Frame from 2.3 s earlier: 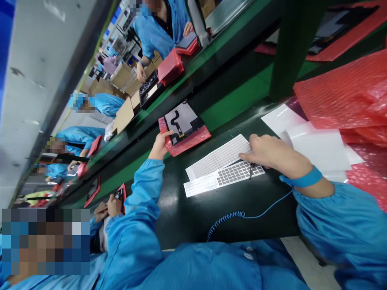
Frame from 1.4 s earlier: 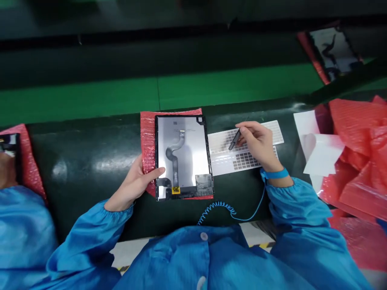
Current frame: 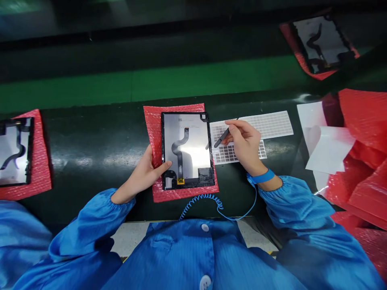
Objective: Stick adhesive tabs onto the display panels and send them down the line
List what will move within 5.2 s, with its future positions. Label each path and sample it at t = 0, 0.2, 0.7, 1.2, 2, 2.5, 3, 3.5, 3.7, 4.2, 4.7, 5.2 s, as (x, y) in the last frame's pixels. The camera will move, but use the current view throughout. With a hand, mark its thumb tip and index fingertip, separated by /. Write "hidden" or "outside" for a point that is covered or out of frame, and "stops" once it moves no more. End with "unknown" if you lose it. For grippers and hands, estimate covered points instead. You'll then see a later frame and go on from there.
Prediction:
display panel on red bubble wrap: (187, 150) (188, 150) (186, 139) stops
black tweezers: (223, 136) (236, 127) (240, 138) (242, 144) (242, 142) (241, 141) (239, 130) (232, 124) (233, 125) (233, 125) (234, 123) (244, 131)
left hand: (173, 162)/(166, 141) (166, 162)/(156, 136) (219, 183)/(219, 166) (218, 185)/(221, 166) (217, 184)/(221, 166) (216, 186)/(221, 167) (220, 186)/(221, 167) (209, 165)/(209, 148) (210, 165)/(210, 147) (212, 164)/(210, 144) stops
right hand: (229, 124)/(225, 124) (235, 130)/(238, 116) (232, 141)/(229, 142) (230, 149)/(227, 144) (229, 147)/(227, 144) (230, 146)/(227, 144) (231, 134)/(227, 132) (223, 127)/(220, 127) (224, 128)/(220, 127) (223, 130)/(219, 128) (224, 128)/(221, 125) (232, 138)/(229, 131)

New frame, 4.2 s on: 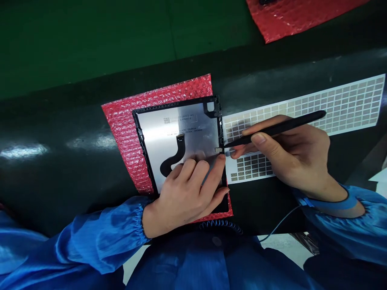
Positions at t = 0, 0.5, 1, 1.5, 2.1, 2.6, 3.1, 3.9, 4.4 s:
black tweezers: (275, 130) (279, 127) (296, 145) (292, 145) (290, 141) (295, 137) (165, 129) (165, 127) (169, 127)
left hand: (224, 185)/(221, 155) (228, 185)/(220, 151) (228, 186)/(225, 153) (229, 191)/(232, 159) (229, 189)/(232, 158) (231, 209)/(229, 169) (181, 197)/(196, 160) (182, 190)/(194, 165) (172, 192)/(168, 161)
right hand: (248, 136)/(242, 133) (253, 134)/(246, 129) (264, 150)/(262, 140) (259, 151)/(257, 140) (258, 149)/(257, 140) (266, 134)/(262, 134) (152, 132)/(154, 134) (152, 131)/(158, 131) (154, 130)/(160, 131)

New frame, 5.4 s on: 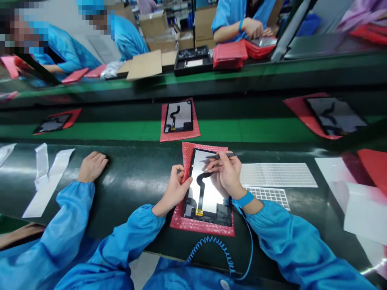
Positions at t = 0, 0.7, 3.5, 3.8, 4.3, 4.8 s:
display panel on red bubble wrap: (209, 185) (216, 150) (211, 123) stops
display panel on red bubble wrap: (180, 117) (180, 117) (144, 117) (155, 136) (202, 186) (196, 187)
black tweezers: (221, 156) (286, 178) (294, 217) (269, 193) (275, 192) (244, 183)
white sheet of dark adhesive tabs: (263, 197) (263, 197) (250, 206) (260, 208) (267, 210) (259, 203)
long white sheet of pale adhesive tabs: (275, 175) (275, 175) (275, 175) (266, 183) (277, 184) (275, 181)
left hand: (195, 177)/(185, 173) (198, 136)/(193, 134) (138, 114)/(137, 115) (140, 155)/(141, 148) (188, 197)/(184, 180) (181, 198)/(179, 182)
right hand: (222, 149)/(218, 154) (273, 173)/(269, 167) (277, 216)/(280, 205) (257, 200)/(258, 185) (259, 199)/(264, 183) (232, 194)/(235, 175)

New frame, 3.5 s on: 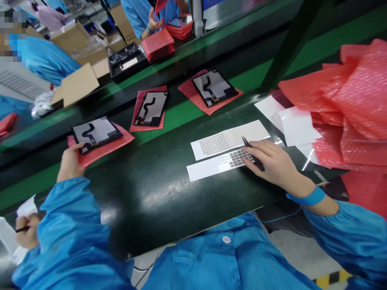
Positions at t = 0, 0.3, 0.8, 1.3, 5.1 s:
display panel on red bubble wrap: (97, 135) (112, 146) (181, 169) (177, 172) (178, 160)
black tweezers: (253, 154) (232, 146) (236, 143) (212, 148) hidden
white sheet of dark adhesive tabs: (223, 164) (231, 161) (236, 159) (227, 157) (224, 156)
left hand: (87, 134)/(87, 136) (103, 170)/(101, 163) (170, 183)/(164, 172) (165, 188)/(160, 176) (209, 163)/(208, 156)
right hand: (243, 160)/(241, 150) (227, 156)/(223, 145) (228, 155)/(226, 141) (207, 162)/(203, 146) unknown

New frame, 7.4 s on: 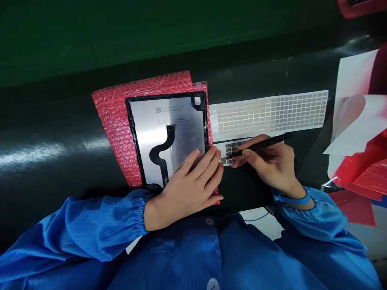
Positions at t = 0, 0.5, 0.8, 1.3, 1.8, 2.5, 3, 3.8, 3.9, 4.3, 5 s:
black tweezers: (259, 146) (248, 112) (242, 115) (244, 115) (244, 114) (276, 109) (266, 118) (265, 118) (265, 117) (278, 107) (157, 109)
left hand: (223, 195)/(222, 163) (209, 171)/(206, 148) (207, 170)/(206, 146) (207, 170)/(207, 144) (208, 170)/(204, 140) (212, 168)/(208, 139) (223, 172)/(224, 138) (223, 171)/(224, 138) (223, 171)/(224, 138) (224, 181)/(221, 146) (165, 172)/(177, 147)
right hand: (241, 152)/(239, 149) (228, 120)/(226, 120) (223, 125)/(220, 122) (224, 126)/(220, 122) (223, 127)/(219, 122) (249, 121)/(248, 111) (240, 129)/(240, 118) (240, 129)/(238, 118) (241, 128)/(240, 120) (256, 112)/(256, 108) (148, 118)/(148, 112)

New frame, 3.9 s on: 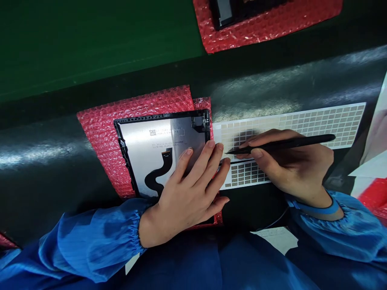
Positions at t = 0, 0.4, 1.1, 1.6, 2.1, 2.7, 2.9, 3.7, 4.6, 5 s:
display panel on red bubble wrap: (165, 164) (165, 164) (165, 164) (165, 164) (165, 164) (165, 164) (173, 177) (231, 1) outside outside
display panel on red bubble wrap: (263, 11) (263, 11) (263, 11) (263, 11) (263, 11) (263, 11) (263, 11) (263, 11) outside outside
black tweezers: (281, 144) (303, 141) (145, 143) (145, 143) (146, 142) (159, 135) (164, 134) (368, 149) (321, 133) (329, 131)
left hand: (226, 196)/(229, 159) (226, 212)/(225, 172) (162, 196)/(174, 169) (158, 197)/(173, 169) (154, 192)/(171, 168) (130, 178)/(119, 180) (120, 176)/(119, 181) unknown
right hand: (249, 152)/(249, 144) (271, 140)/(270, 136) (137, 147)/(136, 142) (141, 149)/(136, 142) (140, 147)/(135, 143) (141, 138)/(150, 134) (137, 138)/(156, 130) (362, 145)/(335, 133) (308, 141)/(288, 125) (325, 137)/(306, 113)

